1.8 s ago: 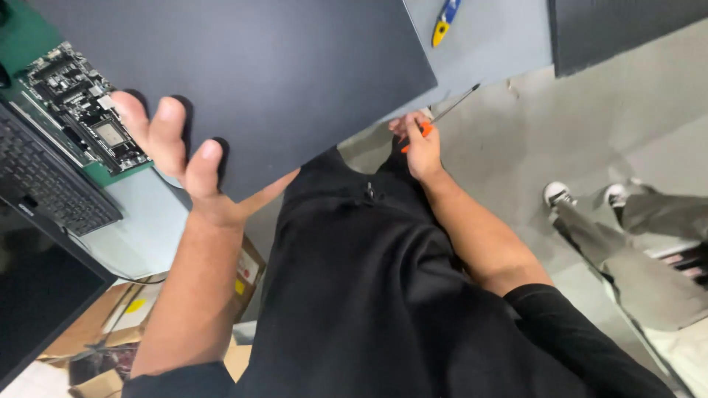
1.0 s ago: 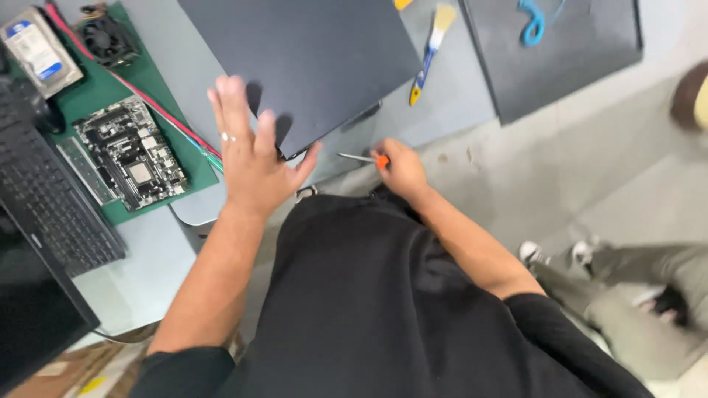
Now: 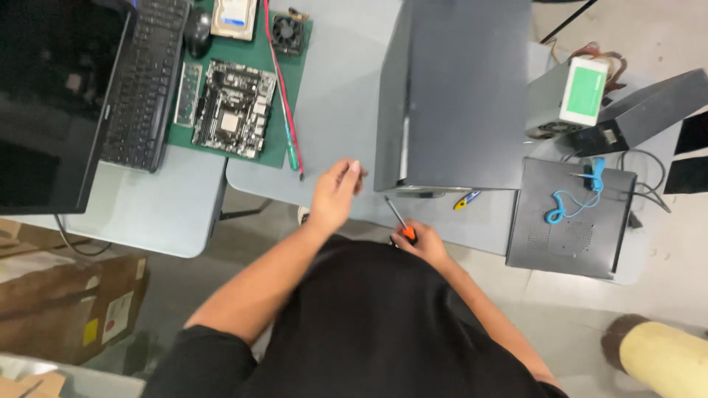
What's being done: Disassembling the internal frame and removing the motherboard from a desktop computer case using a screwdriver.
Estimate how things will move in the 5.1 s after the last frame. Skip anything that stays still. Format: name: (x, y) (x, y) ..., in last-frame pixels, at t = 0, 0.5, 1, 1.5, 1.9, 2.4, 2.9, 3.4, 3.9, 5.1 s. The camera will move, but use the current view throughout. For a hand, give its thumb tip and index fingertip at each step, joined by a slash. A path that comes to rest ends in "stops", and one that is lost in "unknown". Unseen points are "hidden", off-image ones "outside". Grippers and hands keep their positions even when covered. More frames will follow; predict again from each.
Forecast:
orange and black screwdriver: (403, 224) (343, 190) (345, 168) (341, 171) (341, 171) (341, 171) (341, 171) (341, 171) hidden hidden
black case side panel: (392, 105) (392, 105) (392, 105) (392, 105) (392, 105) (387, 79) (327, 128) (169, 80) (495, 120) (588, 218)
left hand: (355, 171)/(365, 177) (305, 170)/(305, 181) (247, 116)/(245, 133) (212, 92)/(201, 86) (338, 134)/(341, 117) (397, 114)/(380, 64) (292, 147)/(288, 116) (60, 118)/(21, 79) outside (488, 186)/(500, 149)
right hand: (394, 237)/(398, 231) (341, 203)/(346, 194) (343, 199)/(353, 177) (387, 186)/(372, 172) (391, 192)/(380, 182) (452, 205)/(458, 199) (446, 196)/(455, 199) (494, 198)/(491, 196) (620, 260)/(604, 229) (541, 267)/(524, 281)

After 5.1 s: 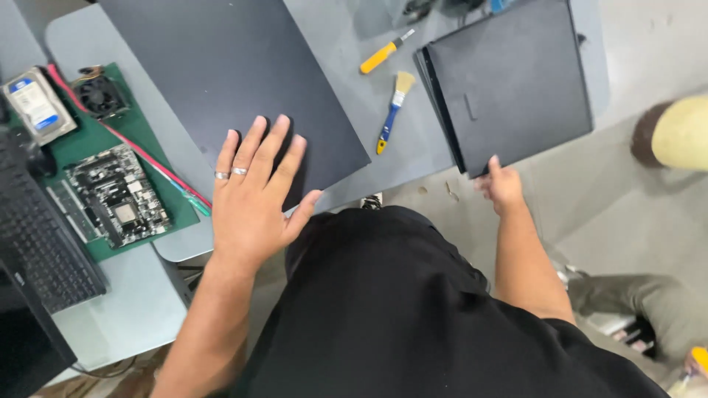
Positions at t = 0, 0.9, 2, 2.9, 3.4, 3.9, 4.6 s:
black desktop computer case: (238, 83) (238, 83) (238, 83) (243, 175) (279, 236) (250, 171) (194, 204)
orange and black screwdriver: hidden (257, 179) (290, 235) (377, 223) (401, 220) (412, 213) (337, 218)
black case side panel: (509, 86) (475, 129) stops
left hand: (317, 184)/(304, 138) (274, 201)/(251, 198) (251, 273)/(258, 229) (215, 241)/(216, 231) (209, 230)/(228, 243) (47, 120)/(57, 142) (207, 218)/(189, 183)
right hand: (498, 155)/(489, 177) (368, 184)/(384, 199) (264, 250)/(269, 244) (361, 256)/(363, 257) (384, 257)/(386, 260) (391, 247)/(391, 250) (340, 251)/(337, 234)

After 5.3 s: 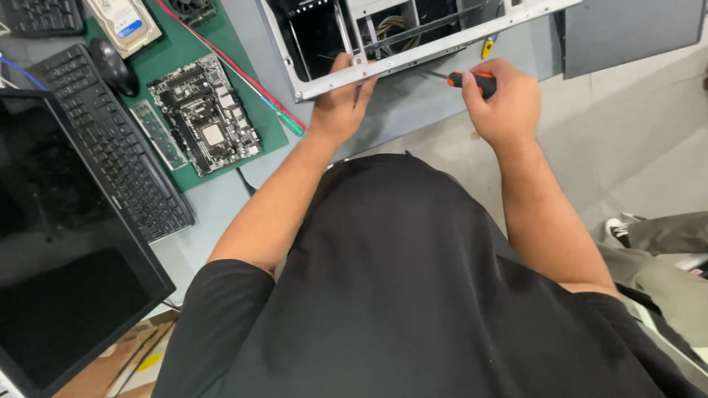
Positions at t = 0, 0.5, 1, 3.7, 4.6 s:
orange and black screwdriver: (456, 80) (396, 87) (353, 100) (339, 96) (341, 98)
left hand: (374, 79)/(372, 68) (345, 119)/(354, 91) (309, 71)/(325, 58) (310, 66)/(317, 78) (316, 72)/(331, 61)
right hand: (469, 76)/(473, 80) (399, 82)/(409, 83) (353, 107)/(366, 96) (337, 93)/(345, 78) (346, 121)/(344, 89)

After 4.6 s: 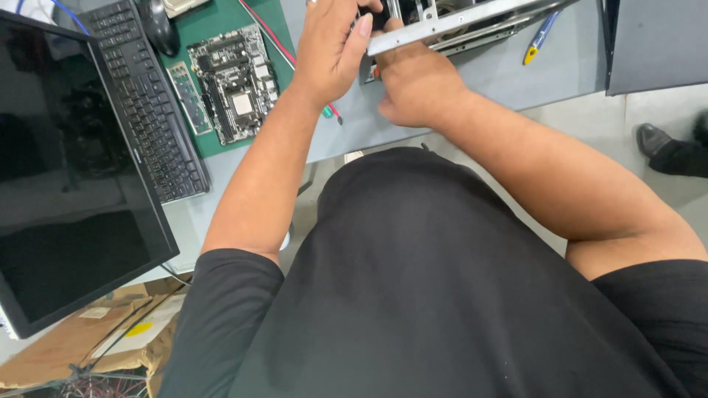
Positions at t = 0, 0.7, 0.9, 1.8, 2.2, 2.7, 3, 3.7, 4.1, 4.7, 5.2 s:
orange and black screwdriver: (377, 72) (377, 67) (375, 75) (377, 67) (391, 69) (410, 71) (475, 120) (587, 160) (580, 157) (511, 145) (462, 145)
left hand: (363, 17)/(378, 15) (361, 15)/(377, 14) (361, 14)/(377, 14) (355, 9)/(369, 7) (346, 1)/(360, 0) (314, 10)/outside (366, 87)/(363, 86) (369, 73)/(369, 74) (366, 73)/(366, 78) (281, 135)/(279, 137) (195, 96)/(192, 96)
right hand: (379, 97)/(381, 63) (388, 87)/(388, 69) (377, 89)/(390, 61) (390, 98)/(383, 67) (386, 100)/(386, 70) (429, 87)/(410, 77) (501, 129)/(498, 117) (605, 162)/(601, 156) (597, 159)/(591, 155) (526, 147)/(524, 140) (480, 148)/(476, 144)

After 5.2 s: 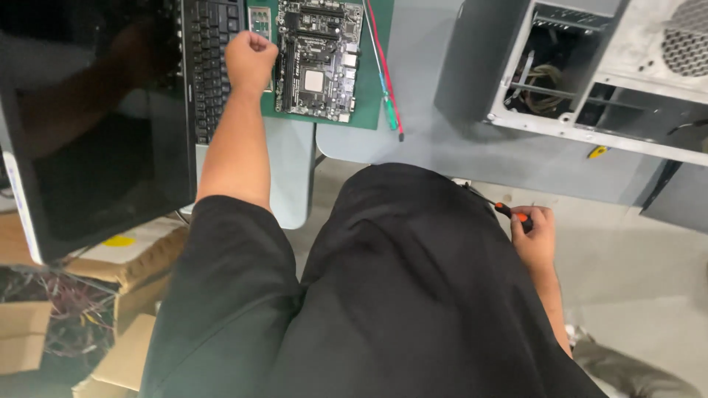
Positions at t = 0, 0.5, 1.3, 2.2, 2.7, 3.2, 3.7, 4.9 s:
orange and black screwdriver: (500, 207) (494, 218) (637, 206) (682, 174) (663, 164) (662, 165) (666, 174) (681, 169)
left hand: (268, 51)/(267, 51) (249, 31)/(256, 31) (521, 177)/(518, 170) (554, 128)/(565, 113) (575, 130)/(574, 122) (570, 131)/(575, 120) (572, 134)/(576, 122) (568, 131)/(562, 108)
right hand: (515, 218)/(513, 212) (511, 228)/(511, 222) (659, 210)/(665, 210) (686, 175)/(689, 169) (656, 153)/(657, 184) (655, 172)/(666, 171) (661, 170)/outside (676, 182)/outside

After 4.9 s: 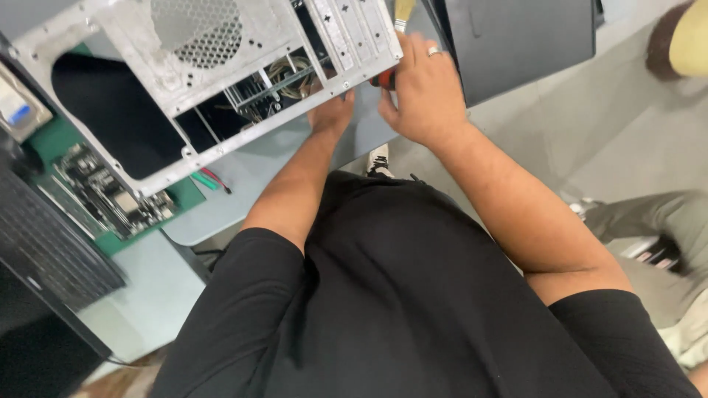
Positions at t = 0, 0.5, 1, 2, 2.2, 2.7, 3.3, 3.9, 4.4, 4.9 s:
orange and black screwdriver: (383, 80) (380, 85) (379, 92) (369, 91) (364, 96) (446, 167) (448, 137) (421, 143) (400, 170) (387, 191)
left hand: (351, 85)/(336, 70) (343, 87)/(338, 75) (350, 84)/(351, 84) (348, 88)/(351, 80) (346, 87)/(350, 83) (344, 73)/(339, 57) (344, 137)/(334, 136) (167, 231)/(166, 230) (69, 211)/(69, 211) (19, 198)/(37, 217)
right hand: (393, 91)/(396, 45) (380, 91)/(395, 45) (378, 90)/(399, 81) (379, 105)/(383, 82) (381, 121)/(368, 94) (465, 184)/(465, 174) (486, 139)/(463, 143) (441, 125)/(443, 147) (421, 167)/(422, 180) (410, 187)/(410, 206)

